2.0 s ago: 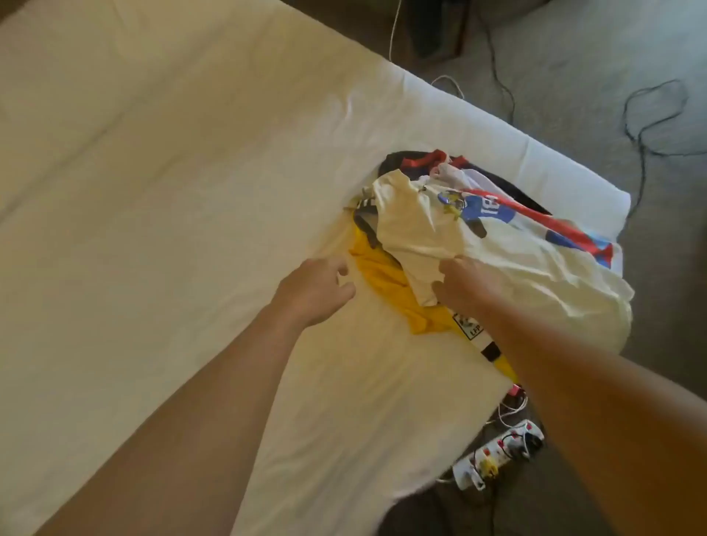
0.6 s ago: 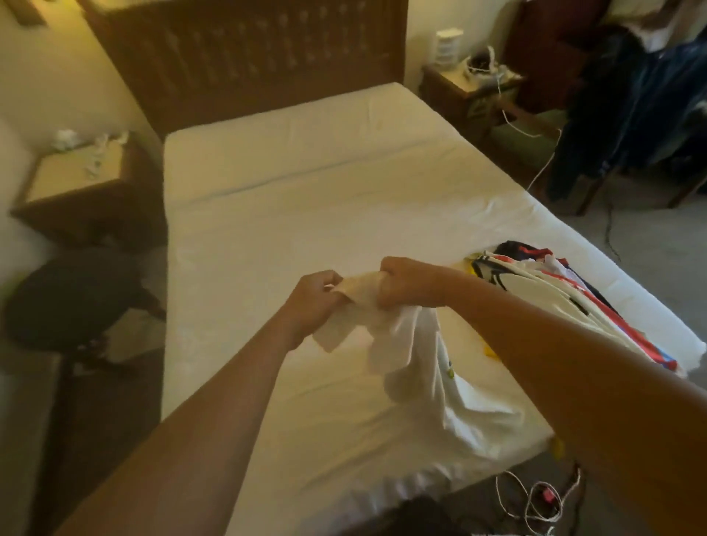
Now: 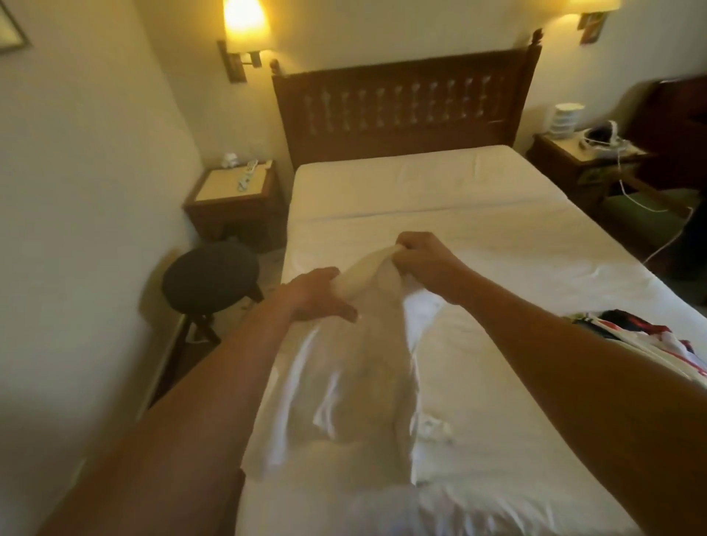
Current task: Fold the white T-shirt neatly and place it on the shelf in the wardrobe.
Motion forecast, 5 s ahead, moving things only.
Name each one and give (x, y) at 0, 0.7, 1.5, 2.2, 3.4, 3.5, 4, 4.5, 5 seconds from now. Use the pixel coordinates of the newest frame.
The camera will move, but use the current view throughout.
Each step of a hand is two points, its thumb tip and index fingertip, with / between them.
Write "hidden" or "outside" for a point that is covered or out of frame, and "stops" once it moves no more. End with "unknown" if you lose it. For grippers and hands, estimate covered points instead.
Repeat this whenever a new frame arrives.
white T-shirt: (353, 365) (369, 342) (410, 369) (396, 363) (449, 416) (454, 411) (417, 399) (409, 379) (407, 372)
left hand: (364, 314)/(347, 280) (370, 269)/(364, 270) (393, 313)/(376, 312) (415, 303)/(408, 304) (334, 353)/(347, 358) (343, 351)/(350, 358) (329, 283)/(313, 290) (336, 312)/(332, 320) (358, 318)/(354, 326)
right hand: (402, 262)/(406, 260) (372, 336)/(383, 342) (429, 325)/(429, 326) (412, 344)/(420, 346) (590, 373)/(576, 376) (602, 353)/(595, 364) (531, 287)/(539, 293) (457, 305)/(455, 307) (442, 317)/(442, 321)

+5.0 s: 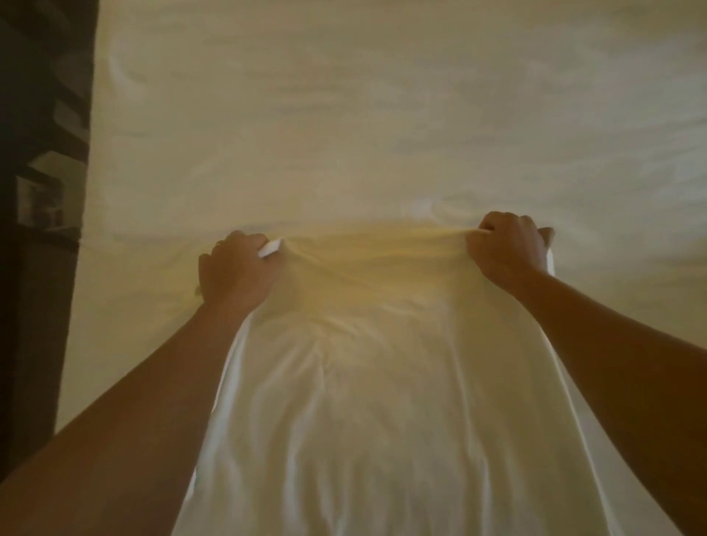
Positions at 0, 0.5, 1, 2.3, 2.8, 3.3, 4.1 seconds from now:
white T-shirt: (387, 387) (400, 338) (427, 334) (389, 387) (385, 414) (349, 459) (284, 498)
left hand: (273, 243)/(266, 261) (291, 219)/(286, 211) (326, 218)/(324, 217) (513, 521)/(499, 458) outside outside outside
right hand: (485, 235)/(481, 241) (507, 206)/(506, 208) (554, 186)/(553, 181) (608, 420)/(607, 428) outside outside outside

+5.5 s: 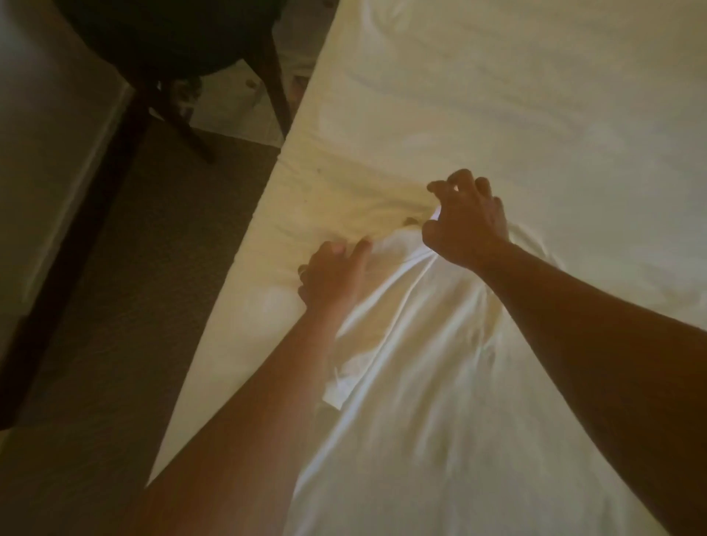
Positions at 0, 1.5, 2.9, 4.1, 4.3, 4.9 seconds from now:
white T-shirt: (475, 420) (425, 336) (458, 439) (520, 421) (514, 403) (508, 363)
left hand: (368, 233)/(352, 253) (316, 183)/(309, 188) outside (378, 501)/(385, 484) (403, 434)/(398, 437) (462, 437)/(456, 396)
right hand: (434, 218)/(431, 190) (479, 153)/(479, 148) outside outside (684, 522)/(664, 509) (640, 469)/(641, 439)

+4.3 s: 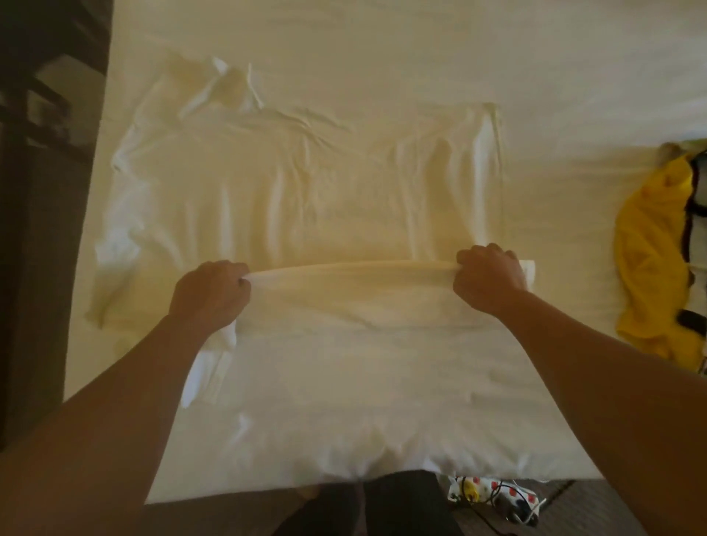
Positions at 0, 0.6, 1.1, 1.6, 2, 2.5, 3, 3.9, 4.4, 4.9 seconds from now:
white T-shirt: (315, 227) (315, 207) (304, 215) (283, 215) (264, 212) (270, 202) (251, 188) (230, 199) (260, 202) (246, 203)
left hand: (236, 277)/(240, 285) (296, 272)/(290, 247) (252, 306)/(242, 271) (153, 292)/(146, 293) (145, 216)/(150, 225) (120, 218)/(130, 213) (83, 235)/(76, 243) (84, 331)/(63, 321) (155, 290)/(120, 258) (161, 297)/(120, 262)
right hand: (470, 270)/(463, 271) (439, 249)/(438, 229) (402, 276)/(409, 239) (244, 279)/(247, 270) (198, 242)/(209, 237) (223, 204)/(236, 201) (181, 186)/(183, 183) (159, 176)/(152, 158) (196, 210)/(200, 187) (146, 171)/(155, 165)

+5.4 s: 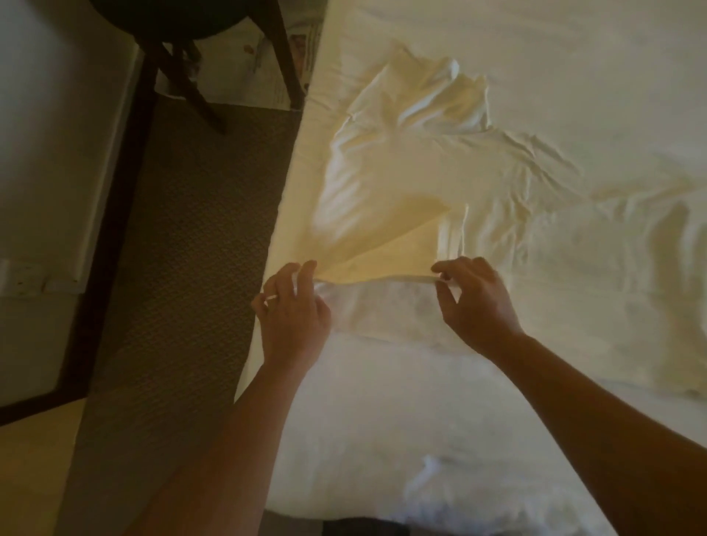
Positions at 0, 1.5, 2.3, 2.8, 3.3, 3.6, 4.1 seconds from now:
white T-shirt: (503, 243) (512, 254) (526, 244) (538, 269) (524, 290) (542, 289) (529, 284)
left hand: (313, 308)/(308, 268) (450, 239)/(431, 235) (509, 154)/(511, 139) (517, 216)/(512, 221) (488, 289)/(478, 294) (544, 260)/(527, 254) (544, 218)/(526, 223)
right hand: (445, 287)/(439, 275) (563, 242)/(553, 233) (675, 188)/(686, 162) outside outside/(706, 324) outside outside

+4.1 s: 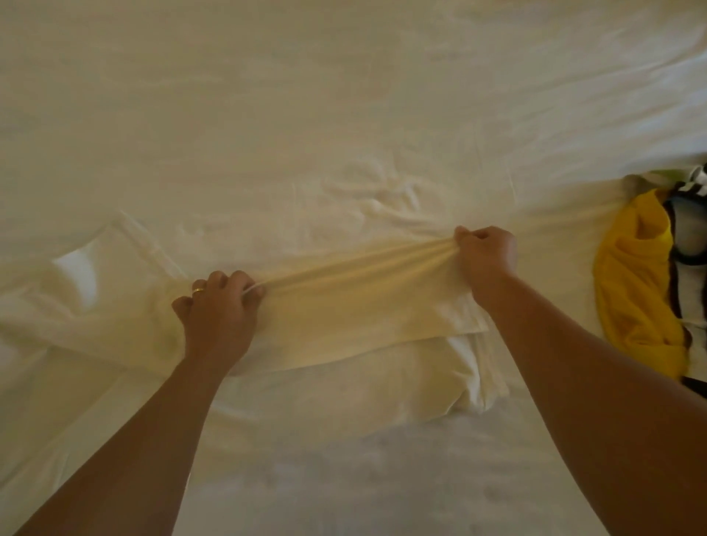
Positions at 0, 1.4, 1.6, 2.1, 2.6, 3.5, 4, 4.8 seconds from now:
white T-shirt: (260, 365) (231, 364) (227, 376) (151, 421) (195, 421) (174, 404) (188, 391) (174, 421)
left hand: (254, 284)/(247, 292) (128, 425)/(96, 396) (99, 452)/(67, 416) (12, 456)/(38, 423) outside/(13, 490) outside outside outside
right hand: (458, 228)/(459, 241) (234, 309)/(244, 286) (147, 286)/(174, 261) (28, 332)/(34, 326) (116, 443)/(147, 418) (49, 351)/(67, 338) (61, 348)/(74, 338) (64, 489)/(80, 460)

